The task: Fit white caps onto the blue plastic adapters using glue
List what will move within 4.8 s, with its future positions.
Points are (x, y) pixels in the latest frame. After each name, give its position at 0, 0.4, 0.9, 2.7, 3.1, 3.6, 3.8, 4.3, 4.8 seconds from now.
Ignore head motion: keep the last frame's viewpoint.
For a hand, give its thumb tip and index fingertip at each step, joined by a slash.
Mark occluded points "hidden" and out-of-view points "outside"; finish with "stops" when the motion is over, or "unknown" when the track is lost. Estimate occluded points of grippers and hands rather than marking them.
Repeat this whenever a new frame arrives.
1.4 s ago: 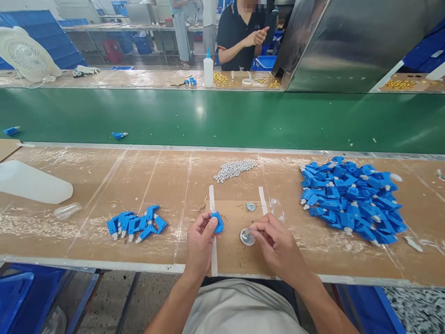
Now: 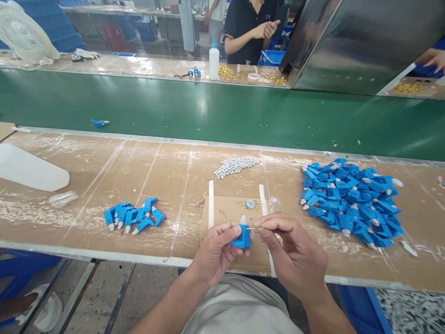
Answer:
blue plastic adapter: (242, 236) (244, 236) (220, 219) hidden (228, 204) (245, 212) (248, 215) (249, 217) (252, 222)
small white cap: hidden hidden hidden hidden (305, 185) (299, 208) (288, 213) (273, 214) hidden
left hand: (241, 227)/(246, 237) (241, 227)/(244, 236) (216, 214)/(219, 219) unknown
right hand: (264, 231)/(262, 229) (265, 232)/(261, 232) (265, 228)/(260, 229) (228, 189)/(227, 191) (314, 178)/(299, 189) (300, 207)/(294, 205) (291, 215)/(284, 217) (277, 215)/(273, 219) (282, 220)/(284, 225)

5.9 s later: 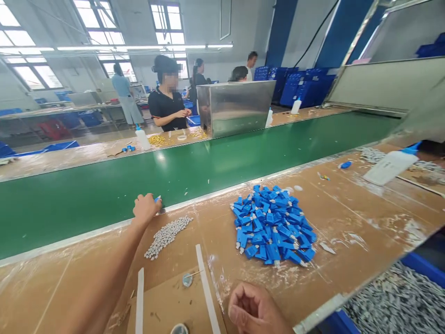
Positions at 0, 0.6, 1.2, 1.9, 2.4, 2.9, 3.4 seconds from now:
blue plastic adapter: (158, 199) (148, 205) stops
blue plastic adapter: hidden hidden (152, 297) outside outside outside outside
left hand: (177, 185)/(178, 181) (247, 222)/(247, 220) (159, 302)/(160, 291) outside/(164, 319) outside outside outside
right hand: (229, 306)/(234, 312) (235, 308)/(242, 321) (192, 333)/(193, 328) outside (197, 321)/(198, 320) outside outside

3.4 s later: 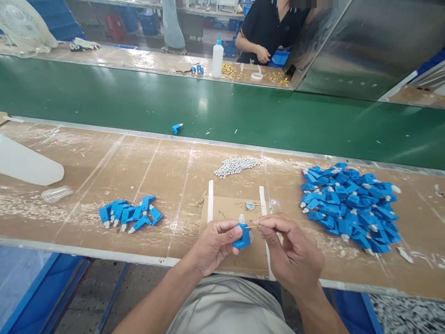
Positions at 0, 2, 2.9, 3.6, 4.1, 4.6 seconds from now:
blue plastic adapter: (242, 236) (214, 214) (258, 228) (260, 223) (271, 221) hidden
left hand: (242, 228)/(247, 236) (215, 209)/(216, 203) (258, 224)/(261, 222) (260, 224)/(264, 218) (275, 221)/(281, 226) (267, 124)/(262, 119)
right hand: (264, 230)/(260, 228) (244, 182)/(239, 185) (267, 223)/(263, 227) (268, 223)/(267, 226) (278, 220)/(278, 221) (313, 240)/(308, 247)

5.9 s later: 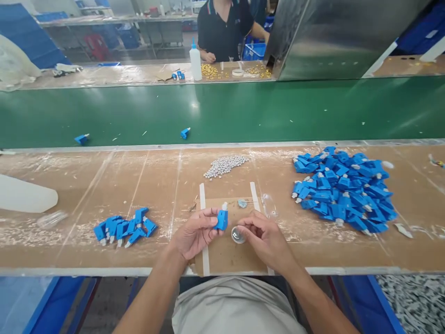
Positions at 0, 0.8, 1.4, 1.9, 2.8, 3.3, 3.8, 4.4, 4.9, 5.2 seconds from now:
blue plastic adapter: (221, 219) (228, 234) (228, 239) (223, 236) (208, 224) (205, 230) (201, 237) (234, 222) (237, 222) (235, 219)
thin wooden glue stick: (241, 231) (253, 222) (238, 230) (240, 226) hidden hidden hidden hidden hidden hidden
left hand: (219, 221)/(223, 216) (228, 229)/(239, 229) (230, 234)/(241, 237) (224, 229)/(234, 232) (209, 220)/(220, 220) unknown
right hand: (240, 226)/(237, 229) (264, 217)/(261, 217) (248, 229)/(244, 229) (255, 227)/(250, 228) (220, 176)/(218, 180) unknown

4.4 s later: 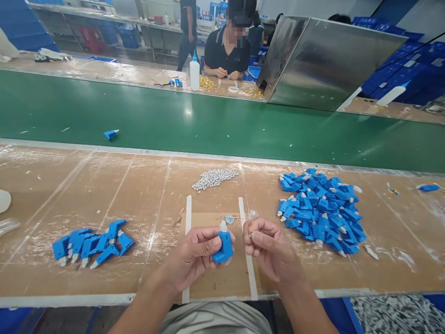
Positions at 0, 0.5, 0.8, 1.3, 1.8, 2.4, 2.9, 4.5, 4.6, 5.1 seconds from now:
blue plastic adapter: (222, 247) (228, 247) (225, 245) (223, 245) (233, 247) (234, 246) (236, 248) (176, 142) stops
blue plastic adapter: hidden hidden hidden hidden hidden hidden hidden hidden (289, 184) (232, 214)
small white cap: (250, 236) (248, 237) (249, 230) (255, 239) (246, 240) (240, 240) (239, 241) hidden hidden hidden
left hand: (222, 239)/(234, 242) (227, 239)/(237, 246) (226, 235)/(235, 242) (226, 233)/(233, 244) (238, 240)/(245, 246) (236, 240)/(243, 247) (237, 242)/(240, 252) (293, 181)/(286, 182) (292, 181)/(289, 182) (239, 209)/(235, 208)
right hand: (252, 234)/(250, 237) (251, 238)/(247, 239) (253, 232)/(250, 233) (257, 236)/(255, 238) (249, 240)/(245, 241) (243, 241)/(241, 244) (242, 242)/(239, 245) (330, 233)/(324, 248) (327, 238)/(322, 252) (239, 250)/(238, 253)

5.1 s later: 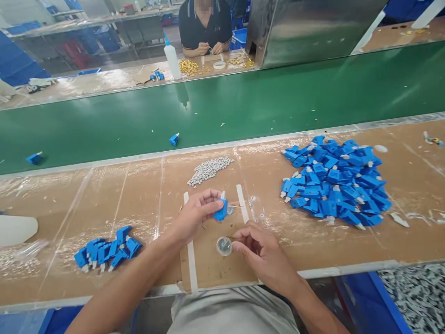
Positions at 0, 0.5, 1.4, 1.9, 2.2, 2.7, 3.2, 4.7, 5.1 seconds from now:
blue plastic adapter: (220, 209) (201, 230) (211, 248) (211, 253) (207, 249) (186, 228) (177, 205) hidden (169, 213)
thin wooden glue stick: hidden (221, 247) (221, 237) (218, 243) (220, 240) hidden hidden hidden hidden
pile of small white caps: (209, 170) (209, 170) (209, 170) (209, 170) (209, 170) (209, 170) (205, 174) (204, 186) (206, 186)
left hand: (225, 203)/(224, 202) (203, 223)/(207, 222) (212, 241)/(221, 247) (211, 245)/(222, 252) (205, 242)/(216, 245) (187, 223)/(192, 229) (173, 195)/(180, 200) unknown
right hand: (234, 242)/(235, 245) (226, 248)/(222, 252) (234, 235)/(230, 234) (231, 246)/(223, 245) (235, 239)/(230, 241) (225, 201)/(225, 201) (212, 157)/(211, 158) (210, 183)/(206, 184) (210, 199)/(210, 204)

